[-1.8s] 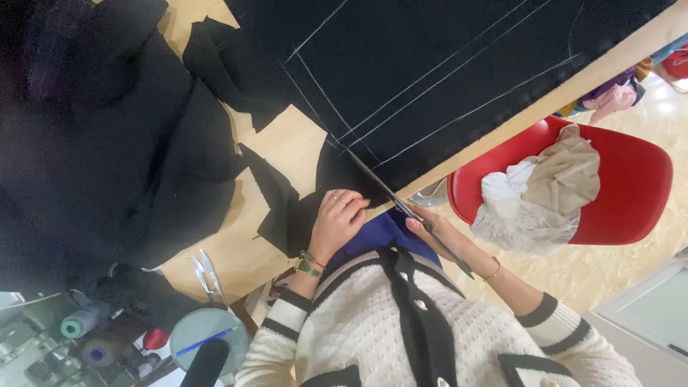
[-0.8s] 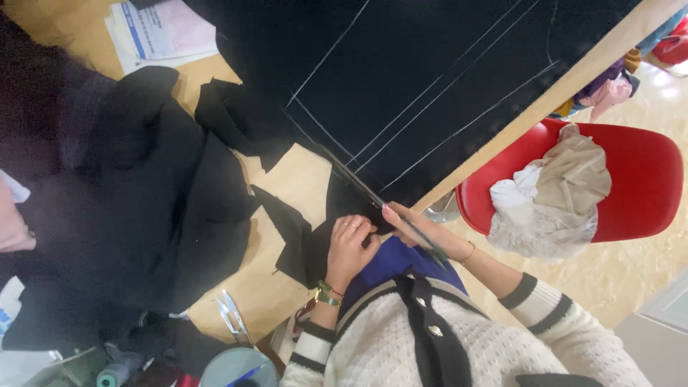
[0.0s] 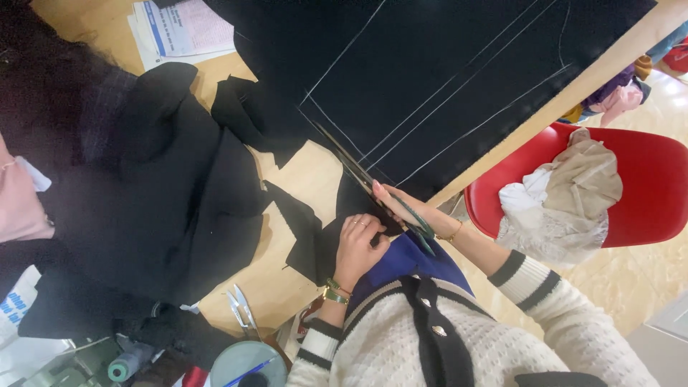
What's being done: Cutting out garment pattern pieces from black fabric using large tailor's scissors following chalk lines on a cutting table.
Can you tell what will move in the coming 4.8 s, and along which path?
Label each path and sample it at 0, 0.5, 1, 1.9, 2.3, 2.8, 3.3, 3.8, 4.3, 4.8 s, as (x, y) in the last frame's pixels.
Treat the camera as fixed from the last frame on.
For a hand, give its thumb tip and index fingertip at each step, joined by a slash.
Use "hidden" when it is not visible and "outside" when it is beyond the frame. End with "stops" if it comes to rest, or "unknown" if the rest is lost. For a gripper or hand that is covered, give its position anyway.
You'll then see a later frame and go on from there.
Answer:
large tailor's scissors: (371, 185) (359, 176) (353, 172) (463, 198) (574, 192) (612, 148) (627, 134) (638, 126) (643, 122) (622, 132)
black fabric offcut: (323, 236) (323, 238) (322, 236) (311, 209) (303, 210) stops
left hand: (382, 233)/(383, 233) (381, 235)/(382, 234) (380, 235)/(380, 235) (307, 205)/(289, 201) (456, 204)/(452, 181) (502, 189)/(500, 160) (510, 175)/(511, 145) (505, 171)/(505, 142) (527, 159)/(529, 132) (670, 156)/(652, 159)
right hand: (373, 180)/(373, 204) (357, 170)/(356, 192) (351, 166)/(351, 187) (475, 206)/(453, 233) (606, 184)/(541, 210) (654, 134)/(582, 151) (650, 124)/(611, 159) (653, 115)/(624, 148) (648, 117)/(621, 136) (630, 132)/(602, 140)

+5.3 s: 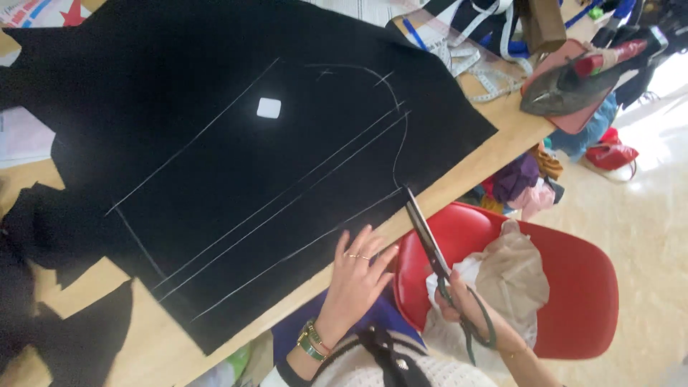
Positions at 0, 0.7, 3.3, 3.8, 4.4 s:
large tailor's scissors: (442, 271) (434, 265) (418, 271) (430, 324) outside
left hand: (393, 271)/(395, 249) (406, 234)/(400, 209) unknown
right hand: (452, 269)/(433, 291) (448, 264)/(414, 261) (438, 280)/(399, 274) unknown

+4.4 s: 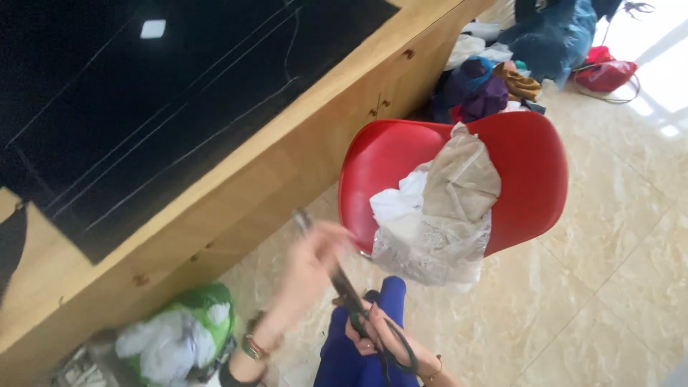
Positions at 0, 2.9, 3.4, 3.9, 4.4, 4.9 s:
large tailor's scissors: (349, 296) hidden (417, 386) outside outside (357, 214)

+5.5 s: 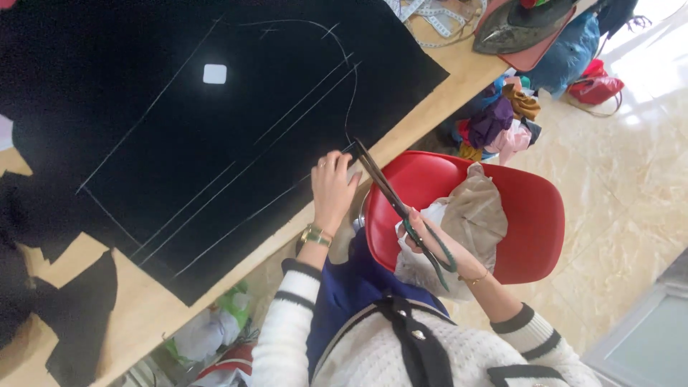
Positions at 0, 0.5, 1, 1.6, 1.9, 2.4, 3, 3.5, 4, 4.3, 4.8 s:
large tailor's scissors: (401, 210) (386, 205) (378, 203) (383, 205) (379, 205) (372, 255) (377, 349) (361, 319) (341, 323) (336, 319) (332, 319)
left hand: (360, 175)/(350, 159) (350, 155)/(348, 155) (346, 157)/(346, 155) (345, 158)/(346, 155) (344, 155)/(344, 153) (349, 180)/(347, 162) (307, 251)/(307, 216) (315, 224)/(278, 217) (311, 207)/(293, 221) (313, 210)/(296, 230) (300, 206)/(290, 228)
right hand: (414, 209)/(394, 206) (392, 207)/(382, 196) (375, 209)/(378, 200) (374, 207)/(382, 198) (371, 206)/(379, 198) (374, 270)/(368, 248) (378, 377)/(374, 337) (366, 352)/(356, 311) (346, 339)/(339, 328) (334, 324)/(334, 324) (331, 326)/(327, 324)

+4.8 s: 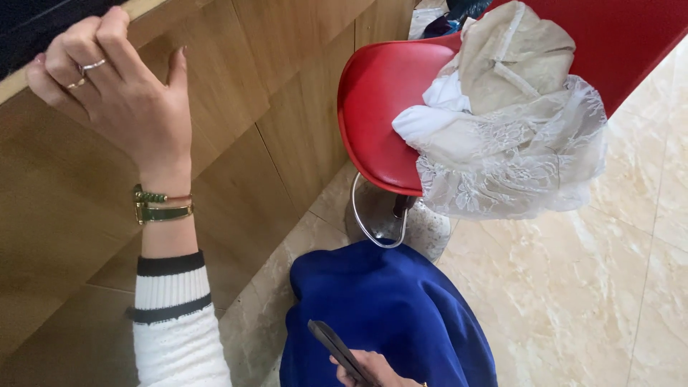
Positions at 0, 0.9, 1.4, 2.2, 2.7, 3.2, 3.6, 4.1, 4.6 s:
large tailor's scissors: (346, 358) (352, 374) (354, 380) outside (343, 386) (336, 386) (367, 351) (344, 296) hidden
left hand: (174, 47)/(119, 19) (162, 45)/(104, 29) (168, 48)/(97, 18) (172, 52)/(105, 16) (173, 48)/(119, 25) (176, 47)/(109, 14) (175, 32)/(117, 17) (195, 71)/(151, 41) (233, 128)/(176, 70)
right hand: (346, 372)/(341, 377) outside/(341, 380) outside/(341, 386) outside unknown

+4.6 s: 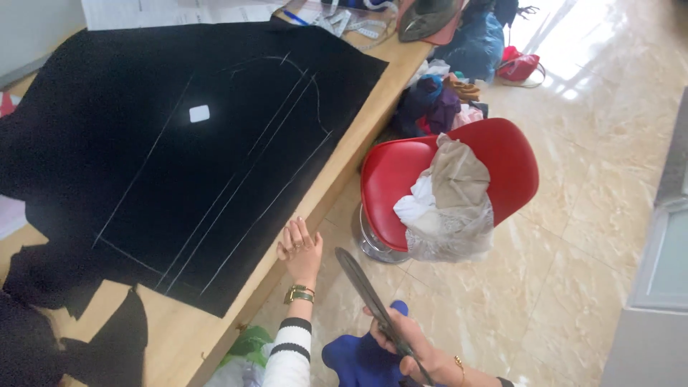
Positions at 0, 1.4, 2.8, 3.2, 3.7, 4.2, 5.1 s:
large tailor's scissors: (387, 320) (377, 192) (359, 201) (351, 172) (352, 164) stops
left hand: (317, 232)/(300, 220) (325, 156)/(319, 150) outside (327, 164)/(313, 152) (316, 149)/(315, 145) stops
right hand: (409, 364)/(365, 308) (386, 196)/(372, 193) (371, 188)/(351, 216) (350, 164)/(345, 197) (354, 157)/(354, 186) (350, 153)/(353, 178) (340, 161)/(355, 169)

